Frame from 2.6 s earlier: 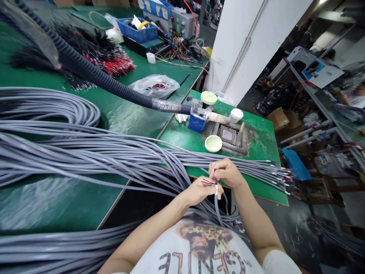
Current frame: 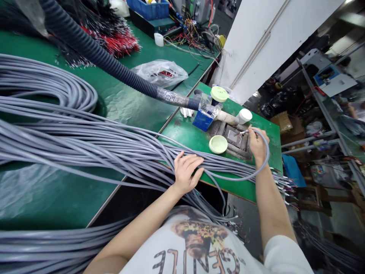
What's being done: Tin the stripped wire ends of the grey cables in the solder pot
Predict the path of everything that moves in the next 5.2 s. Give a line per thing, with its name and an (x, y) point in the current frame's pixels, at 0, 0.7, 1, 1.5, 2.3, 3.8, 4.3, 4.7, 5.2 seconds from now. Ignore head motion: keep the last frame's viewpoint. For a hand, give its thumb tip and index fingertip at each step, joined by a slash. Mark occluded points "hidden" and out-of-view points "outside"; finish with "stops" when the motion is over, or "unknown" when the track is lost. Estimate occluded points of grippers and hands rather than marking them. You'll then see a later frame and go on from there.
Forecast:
grey cable with stripped wire ends: (266, 161) (267, 163) (245, 197) (227, 215) (226, 227) hidden hidden hidden hidden
grey cable with stripped wire ends: hidden hidden hidden hidden hidden hidden (252, 193) (236, 195) (240, 204)
left hand: (201, 168)/(204, 161) (202, 168)/(204, 161) (209, 174)/(214, 169) (219, 196)/(227, 193) (224, 202)/(226, 209) (230, 180)/(232, 175) (231, 192)/(232, 192) (230, 189)/(230, 184) (239, 201)/(237, 199)
right hand: (251, 130)/(248, 129) (253, 134)/(249, 132) (235, 189)/(233, 185) (226, 216)/(220, 215) (224, 226)/(219, 226) (264, 239)/(255, 225) (282, 199)/(272, 187) (239, 210)/(231, 204) (238, 205)/(233, 212)

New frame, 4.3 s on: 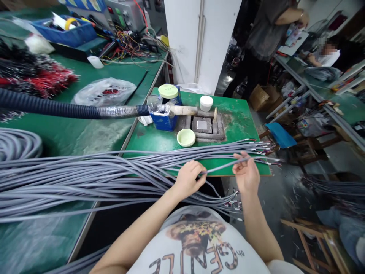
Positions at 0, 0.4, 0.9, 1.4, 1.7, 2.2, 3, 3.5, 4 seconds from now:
grey cable with stripped wire ends: (224, 167) (206, 174) (209, 180) (207, 180) (206, 180) (207, 185) (208, 184) (221, 169) (220, 168)
left hand: (204, 174)/(206, 173) (195, 171)/(198, 167) (203, 178)/(205, 177) (192, 167)/(193, 168) (190, 166)/(192, 167) (193, 166)/(195, 168) (194, 161)/(195, 163) (185, 163)/(188, 160) (185, 163)/(188, 160)
right hand: (248, 160)/(239, 154) (214, 185)/(208, 184) (209, 182)/(208, 190) (207, 180)/(204, 186) (206, 180)/(203, 186) (203, 178)/(199, 168) (197, 158)/(196, 160) (186, 135)/(191, 138) (187, 134)/(190, 137)

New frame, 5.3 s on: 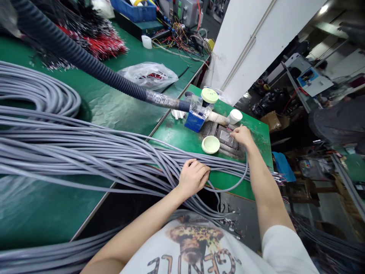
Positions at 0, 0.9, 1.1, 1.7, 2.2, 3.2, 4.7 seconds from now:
grey cable with stripped wire ends: (244, 177) (240, 184) (247, 178) (241, 177) (249, 182) (236, 199) (228, 215)
left hand: (208, 172)/(210, 170) (208, 172)/(210, 171) (208, 172)/(210, 170) (208, 172)/(211, 171) (210, 172)/(212, 170) (228, 175)/(227, 165) (229, 195)/(229, 195)
right hand: (231, 134)/(232, 137) (219, 140)/(219, 142) (233, 134)/(233, 137) (230, 135)/(231, 136) (233, 141)/(234, 145) (234, 181)/(237, 164) (242, 172)/(237, 175)

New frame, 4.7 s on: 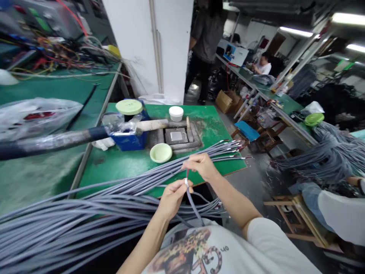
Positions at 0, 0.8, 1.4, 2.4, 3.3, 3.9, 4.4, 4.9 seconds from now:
grey cable with stripped wire ends: (193, 204) (187, 196) (181, 193) (186, 155) (200, 138) (207, 149) (202, 187) (202, 193)
left hand: (189, 186)/(193, 186) (179, 181)/(183, 178) (157, 176)/(165, 172) (150, 184)/(152, 177) (147, 183)/(147, 178) (148, 183)/(149, 177) (177, 179)/(184, 177) (176, 182)/(183, 183)
right hand: (187, 160)/(186, 165) (179, 167)/(178, 172) (174, 184)/(162, 182) (155, 141)/(156, 143) (181, 119)/(183, 122) (184, 136)/(180, 133) (197, 185)/(191, 181) (196, 192)/(189, 188)

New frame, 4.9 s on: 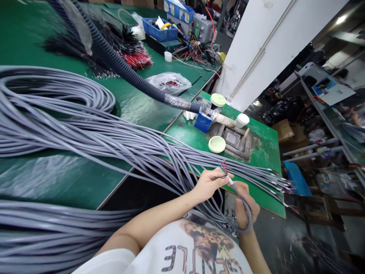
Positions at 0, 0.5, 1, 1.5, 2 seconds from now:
grey cable with stripped wire ends: (246, 205) (244, 212) (262, 241) hidden hidden
left hand: (230, 179)/(231, 183) (226, 176)/(224, 185) (233, 178)/(234, 177) (232, 169)/(230, 168) (226, 197)/(230, 189)
right hand: (237, 199)/(237, 191) (234, 202)/(233, 195) (260, 230)/(263, 215) (249, 241)/(243, 230) (274, 196)/(265, 185)

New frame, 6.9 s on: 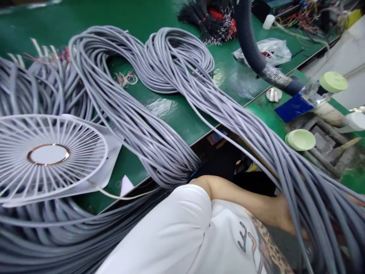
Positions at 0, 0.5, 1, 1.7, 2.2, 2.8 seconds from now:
grey cable with stripped wire ends: hidden (286, 184) (286, 202) (302, 212) (297, 205) (293, 200)

